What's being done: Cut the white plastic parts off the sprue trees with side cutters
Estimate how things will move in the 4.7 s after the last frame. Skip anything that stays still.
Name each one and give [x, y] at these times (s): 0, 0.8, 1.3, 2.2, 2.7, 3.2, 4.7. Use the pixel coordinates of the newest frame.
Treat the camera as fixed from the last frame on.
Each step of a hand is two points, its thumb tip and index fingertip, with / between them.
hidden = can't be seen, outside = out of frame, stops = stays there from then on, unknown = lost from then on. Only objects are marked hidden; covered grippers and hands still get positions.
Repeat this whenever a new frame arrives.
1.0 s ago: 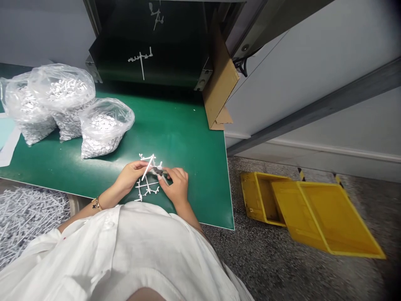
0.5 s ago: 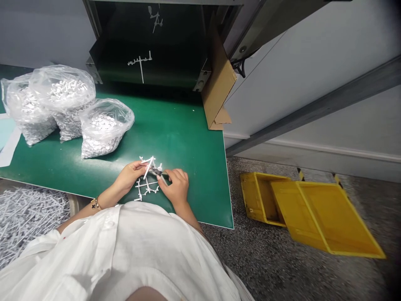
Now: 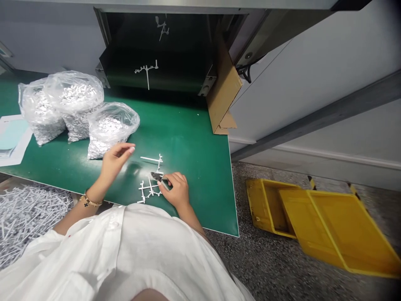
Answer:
side cutters: [160, 178] [175, 176] [174, 176] [164, 175] [165, 176] [164, 176] [164, 173]
white plastic sprue tree: [156, 161] [156, 164] [158, 168] [161, 176] [162, 177] stops
left hand: [134, 150]/[134, 147] [157, 170]/[163, 165] unknown
right hand: [160, 181]/[163, 182] [173, 177]/[173, 177] [172, 177]/[173, 178] [166, 177]/[168, 175] stops

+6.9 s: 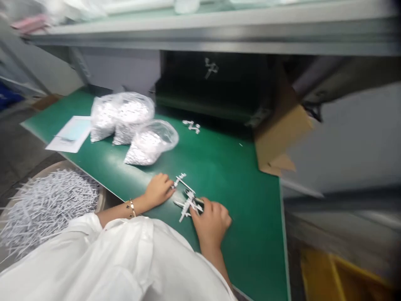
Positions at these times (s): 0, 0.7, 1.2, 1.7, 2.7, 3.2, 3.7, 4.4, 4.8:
side cutters: [195, 201] [194, 198] [193, 196] [192, 202] [192, 203] [191, 198] [188, 197] [189, 199] [197, 195]
white plastic sprue tree: [182, 181] [177, 183] [179, 183] [189, 195] [187, 199] [185, 201] [181, 202] [182, 202] [186, 199]
left hand: [175, 190]/[171, 187] [169, 177]/[171, 174] [171, 177]/[172, 174] [181, 187]/[182, 185] [181, 190]/[179, 190] [180, 190]/[179, 189] [180, 189]/[179, 187] [182, 191]/[180, 189] [179, 188]/[180, 187]

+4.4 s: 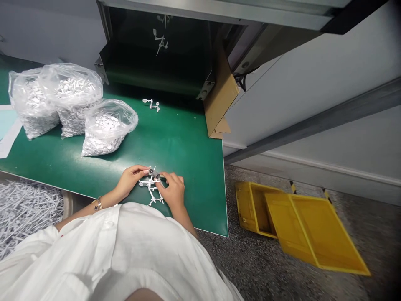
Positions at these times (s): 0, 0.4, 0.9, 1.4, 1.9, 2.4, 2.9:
side cutters: [158, 176] [165, 170] [176, 171] [174, 171] [173, 172] [176, 171] [177, 171]
bare white sprue runners: [155, 194] [155, 194] [155, 194] [155, 194] [155, 194] [155, 194] [157, 185]
left hand: [149, 171]/[148, 170] [147, 169]/[148, 168] [146, 168]/[146, 167] [143, 167]/[144, 162] [97, 126]/[94, 123] [130, 156]/[132, 143] [150, 184]/[160, 176]
right hand: [159, 179]/[160, 175] [165, 175]/[170, 169] [173, 173]/[177, 169] [171, 174]/[175, 169] [170, 174]/[174, 170] [172, 173]/[176, 170] [174, 173]/[177, 169]

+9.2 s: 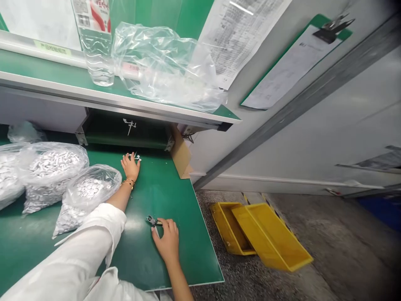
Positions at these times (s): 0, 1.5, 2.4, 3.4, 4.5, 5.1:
side cutters: [154, 222] [154, 222] [127, 240] stops
white plastic sprue tree: [135, 158] [147, 205] stops
white plastic sprue tree: [130, 125] [137, 134] [123, 225] stops
left hand: [138, 161]/[133, 155] [129, 141]/[131, 140] [109, 238]/[110, 234] [113, 234]/[116, 231] stops
right hand: [155, 227]/[158, 220] [156, 226]/[159, 220] [127, 244]/[130, 233] [126, 245]/[129, 235] [126, 244]/[128, 234] [126, 246]/[129, 238]

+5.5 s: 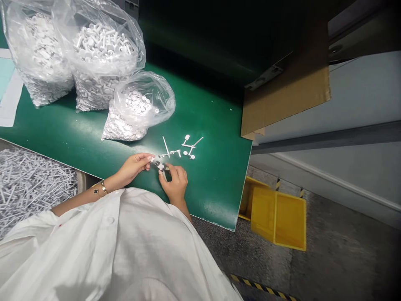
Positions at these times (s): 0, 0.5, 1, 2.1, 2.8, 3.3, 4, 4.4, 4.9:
side cutters: [163, 169] [160, 166] [156, 173] [171, 171] [164, 165] [165, 165] [164, 165] [167, 167] [167, 168]
white plastic sprue tree: [169, 152] [169, 152] [169, 152] [169, 142] [156, 150] [156, 154] [154, 156] [159, 160] [162, 160]
small white plastic part: [152, 159] [150, 159] [12, 13] hidden hidden hidden hidden hidden hidden
left hand: [153, 158]/[154, 158] [154, 160]/[155, 159] [29, 21]/[20, 6] [166, 149]/[167, 147] [159, 157]/[158, 155] stops

